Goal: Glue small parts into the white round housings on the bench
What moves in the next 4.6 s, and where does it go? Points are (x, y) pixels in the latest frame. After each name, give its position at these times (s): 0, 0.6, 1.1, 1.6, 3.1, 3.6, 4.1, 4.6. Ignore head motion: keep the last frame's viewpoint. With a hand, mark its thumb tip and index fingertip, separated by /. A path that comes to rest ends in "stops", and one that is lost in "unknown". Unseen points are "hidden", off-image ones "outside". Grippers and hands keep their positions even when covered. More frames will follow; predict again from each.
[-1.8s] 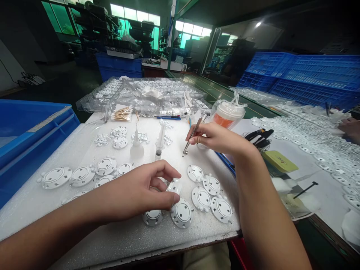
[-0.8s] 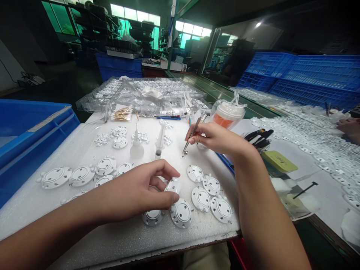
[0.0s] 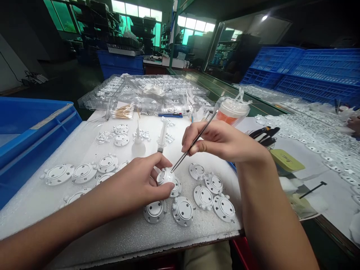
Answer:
metal tweezers: (195, 141) (191, 145) (190, 145) (214, 108) (186, 122) (186, 122) (186, 122) (216, 100)
white round housing: (166, 177) (165, 179) (165, 179) (169, 174) (152, 146) (151, 147) (152, 146) (81, 83)
left hand: (177, 185)/(170, 170) (177, 186)/(170, 172) (176, 186)/(169, 173) (180, 183)/(173, 164) (162, 155)/(160, 135) (162, 154)/(160, 135) (162, 157)/(159, 137) (95, 81)/(80, 72)
right hand: (189, 151)/(185, 152) (185, 155)/(183, 155) (185, 156)/(183, 156) (217, 104)/(204, 108) (165, 145)/(175, 125) (164, 148)/(174, 126) (167, 133)/(172, 124) (221, 89)/(208, 87)

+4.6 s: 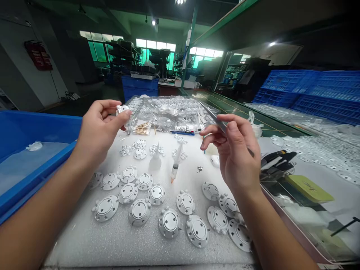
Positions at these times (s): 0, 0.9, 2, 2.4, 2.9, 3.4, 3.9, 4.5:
metal tweezers: (226, 130) (211, 132) (203, 142) (199, 145) (200, 143) hidden hidden hidden
glue syringe with orange tip: (177, 161) (177, 161) (177, 161) (177, 161) (177, 162) (186, 156) (209, 154) (202, 157)
white round housing: (123, 113) (129, 139) (118, 134) (120, 137) (122, 142) stops
white round housing: (156, 195) (156, 195) (156, 195) (156, 195) (158, 193) (165, 192) (174, 187) (174, 191)
left hand: (133, 111)/(122, 104) (135, 145)/(134, 135) (124, 137)/(123, 134) (130, 130)/(125, 137) (157, 200)/(165, 189) (167, 201)/(174, 188) (179, 197)/(182, 181) (181, 201)/(180, 188)
right hand: (230, 123)/(220, 120) (206, 126)/(202, 134) (203, 140)/(206, 146) (199, 143)/(200, 149) (171, 157)/(170, 151) (199, 131)/(185, 137) (246, 120)/(221, 158) (224, 124)/(214, 160)

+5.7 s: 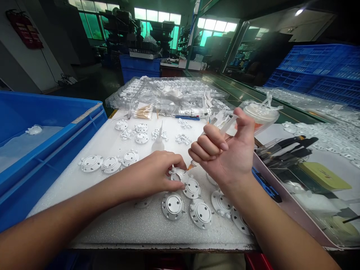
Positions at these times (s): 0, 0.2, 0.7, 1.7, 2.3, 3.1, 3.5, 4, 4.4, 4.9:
glue syringe with orange tip: (211, 143) (212, 143) (215, 143) (218, 144) (221, 144) (220, 143) (187, 191) (197, 138) (186, 136) (184, 135)
right hand: (242, 100)/(231, 145) (241, 101)/(232, 146) (241, 104)/(232, 147) (244, 111)/(233, 153) (255, 107)/(231, 156) (253, 102)/(227, 155) (220, 188)/(201, 185) (208, 127)/(211, 129) (205, 114)/(200, 120) (198, 133)/(203, 139)

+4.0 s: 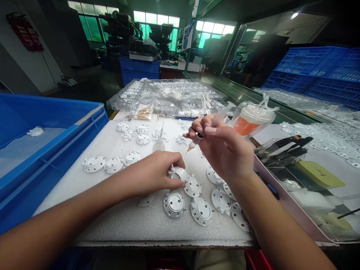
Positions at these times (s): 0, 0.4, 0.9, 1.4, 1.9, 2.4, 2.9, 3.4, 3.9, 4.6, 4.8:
metal tweezers: (205, 129) (204, 129) (203, 128) (220, 129) (217, 136) (216, 138) (219, 137) (219, 137) (217, 139) (217, 139) (223, 135)
glue syringe with orange tip: (197, 138) (186, 136) stops
right hand: (207, 127)/(210, 129) (205, 115)/(199, 121) (198, 134)/(202, 139) (217, 128)/(216, 134) (213, 140)/(211, 144) (213, 141)/(211, 145) (215, 142)/(213, 146) (215, 143)/(213, 145) (214, 144)/(210, 146) (213, 145)/(210, 147) (218, 141)/(213, 143)

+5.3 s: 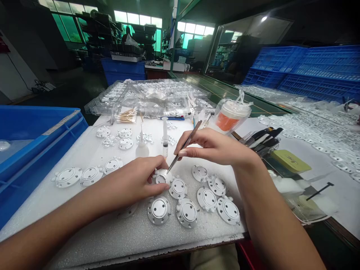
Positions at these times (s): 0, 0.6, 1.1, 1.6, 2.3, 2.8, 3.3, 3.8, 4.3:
metal tweezers: (184, 147) (184, 147) (211, 110) (184, 131) (185, 132) (190, 126) (208, 112) (201, 114) (190, 128)
white round housing: (163, 178) (163, 178) (163, 177) (159, 155) (157, 156) (137, 130) (79, 126) (88, 140) hidden
left hand: (170, 186)/(166, 175) (170, 185)/(166, 176) (171, 183)/(167, 171) (167, 162)/(169, 148) (164, 163)/(169, 146) (146, 140)/(145, 113) (92, 130)/(83, 125) (97, 140)/(92, 136) (118, 121)/(117, 123)
right hand: (181, 155)/(176, 156) (180, 155)/(176, 156) (205, 110)/(190, 112) (165, 144)/(172, 132) (165, 144)/(171, 133) (178, 122)/(174, 126) (211, 100)/(196, 95) (189, 112)/(189, 124) (182, 134)/(186, 131)

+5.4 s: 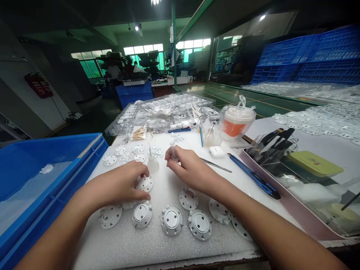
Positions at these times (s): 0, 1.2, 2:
glue syringe with orange tip: (173, 154) (197, 152) (194, 152)
white round housing: (145, 184) (172, 189) (172, 190)
left hand: (149, 192)/(147, 179) (179, 201)/(179, 183) (178, 202)/(178, 184)
right hand: (171, 160)/(168, 162) (215, 117)/(210, 154) (207, 120)/(207, 156)

